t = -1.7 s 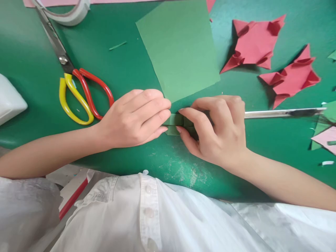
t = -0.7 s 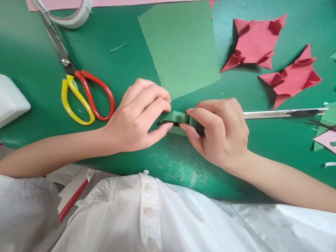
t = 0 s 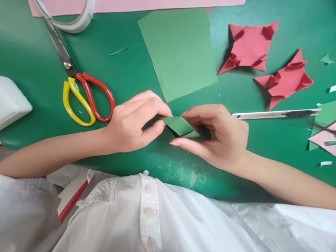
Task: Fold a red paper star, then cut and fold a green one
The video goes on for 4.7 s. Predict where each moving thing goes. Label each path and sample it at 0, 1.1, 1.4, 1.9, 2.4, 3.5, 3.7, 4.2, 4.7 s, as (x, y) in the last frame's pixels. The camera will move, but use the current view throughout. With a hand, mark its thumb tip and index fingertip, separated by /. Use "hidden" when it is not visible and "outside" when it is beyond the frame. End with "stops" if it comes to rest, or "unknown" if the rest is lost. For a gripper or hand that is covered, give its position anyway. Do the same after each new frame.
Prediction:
small folded green origami paper: (181, 127) (176, 138) (177, 138) (177, 135) (176, 134) (176, 127) stops
left hand: (163, 116)/(169, 120) (168, 130)/(180, 132) (171, 130)/(179, 129) (177, 126)/(177, 129) (179, 130)/(178, 126) (177, 127)/(182, 114) (176, 128)/(182, 114) (176, 128)/(184, 116) (177, 129)/(180, 118)
right hand: (167, 143)/(182, 120) (180, 127)/(178, 136) (180, 126)/(178, 135) (181, 123)/(178, 132) (178, 124)/(181, 132) (183, 121)/(188, 128) (185, 120)/(189, 128) (185, 121)/(190, 126) (186, 118)/(189, 124)

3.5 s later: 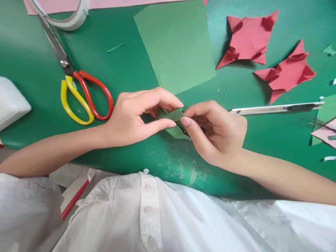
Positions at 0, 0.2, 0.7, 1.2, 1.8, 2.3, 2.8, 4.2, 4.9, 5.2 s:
left hand: (175, 124)/(181, 110) (175, 125)/(180, 110) (175, 125)/(182, 112) (176, 125)/(179, 114) (174, 115)/(170, 116) (174, 116)/(170, 116) (171, 118)/(171, 113) (171, 109)/(179, 101) (171, 108)/(173, 113) (169, 110)/(173, 113)
right hand: (182, 118)/(186, 124) (184, 117)/(188, 124) (184, 117)/(189, 122) (185, 115)/(188, 120) (185, 116)/(184, 121) (179, 116)/(181, 122) (179, 118)/(183, 125) (178, 119)/(186, 122) (172, 125)/(181, 122) (177, 124)/(181, 122)

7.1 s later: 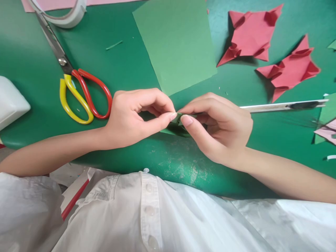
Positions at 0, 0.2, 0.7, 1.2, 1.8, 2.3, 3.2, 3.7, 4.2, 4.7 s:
small folded green origami paper: (177, 124) (177, 124) (178, 125) (177, 126) (179, 125) (179, 126) (177, 135) (177, 136) (177, 134) (174, 134)
left hand: (173, 112)/(172, 117) (174, 112)/(173, 118) (179, 117)/(172, 122) (178, 117)/(169, 124) (179, 118)/(170, 124) (183, 119)/(166, 125) (177, 123)/(166, 132) (178, 123)/(166, 130) (173, 126)/(159, 131) (173, 129)/(165, 132)
right hand: (180, 117)/(180, 120) (178, 116)/(181, 121) (181, 114)/(184, 121) (182, 115)/(183, 122) (179, 120)/(185, 124) (182, 118)/(183, 124) (179, 122)/(181, 132) (181, 122)/(185, 130) (179, 121)/(184, 131) (176, 122)/(179, 131)

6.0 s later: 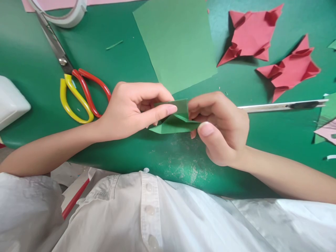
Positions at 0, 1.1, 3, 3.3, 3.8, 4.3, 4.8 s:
small folded green origami paper: (176, 119) (178, 118) (178, 129) (180, 127) (177, 127) (176, 128) (177, 125)
left hand: (176, 107)/(168, 113) (177, 114)/(167, 105) (167, 125)/(176, 126) unknown
right hand: (197, 120)/(188, 119) (189, 111)/(192, 108) (181, 118)/(180, 129) (183, 115)/(180, 127) (181, 117)/(179, 126) (179, 119)/(179, 128) (183, 116)/(182, 124)

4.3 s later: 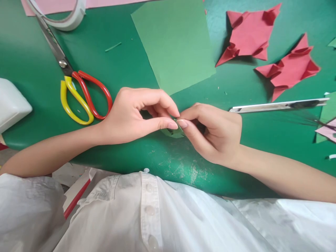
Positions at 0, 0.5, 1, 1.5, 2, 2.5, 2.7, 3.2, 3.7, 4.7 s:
small folded green origami paper: (175, 128) (176, 125) (174, 124) (177, 126) (179, 116) (179, 117) (179, 115) (178, 115) (178, 116) (180, 122)
left hand: (181, 126)/(176, 118) (180, 118)/(174, 119) (177, 115)/(168, 119) (178, 121)/(168, 126) (176, 110)/(155, 120) (177, 117)/(162, 124) (175, 116)/(160, 124) (175, 105)/(153, 123) (174, 106)/(148, 124) (176, 114)/(169, 123)
right hand: (178, 119)/(178, 129) (182, 116)/(180, 125) (179, 118)/(182, 126) (181, 119)/(181, 128) (183, 117)/(191, 125) (181, 117)/(187, 124) (179, 120)/(183, 117) (185, 117)/(181, 111) (189, 116)/(184, 111) (188, 115)/(177, 115)

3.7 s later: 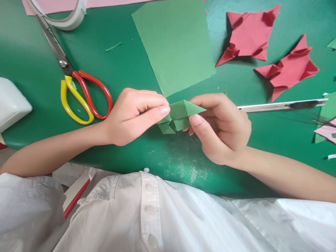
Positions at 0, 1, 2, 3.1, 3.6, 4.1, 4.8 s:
small folded green origami paper: (178, 115) (180, 122) (177, 126) (180, 115) (176, 113) (177, 120) (178, 118)
left hand: (174, 106)/(148, 123) (177, 113)/(170, 123) (175, 115)/(172, 125) (173, 109)/(180, 110) (175, 105)/(178, 95) (175, 122)/(175, 116) (170, 119)/(171, 112)
right hand: (189, 116)/(184, 111) (188, 115)/(178, 115) (183, 114)/(182, 119) (183, 126)/(177, 96) (184, 109)/(187, 116) (186, 103)/(181, 108) (181, 117)/(179, 123)

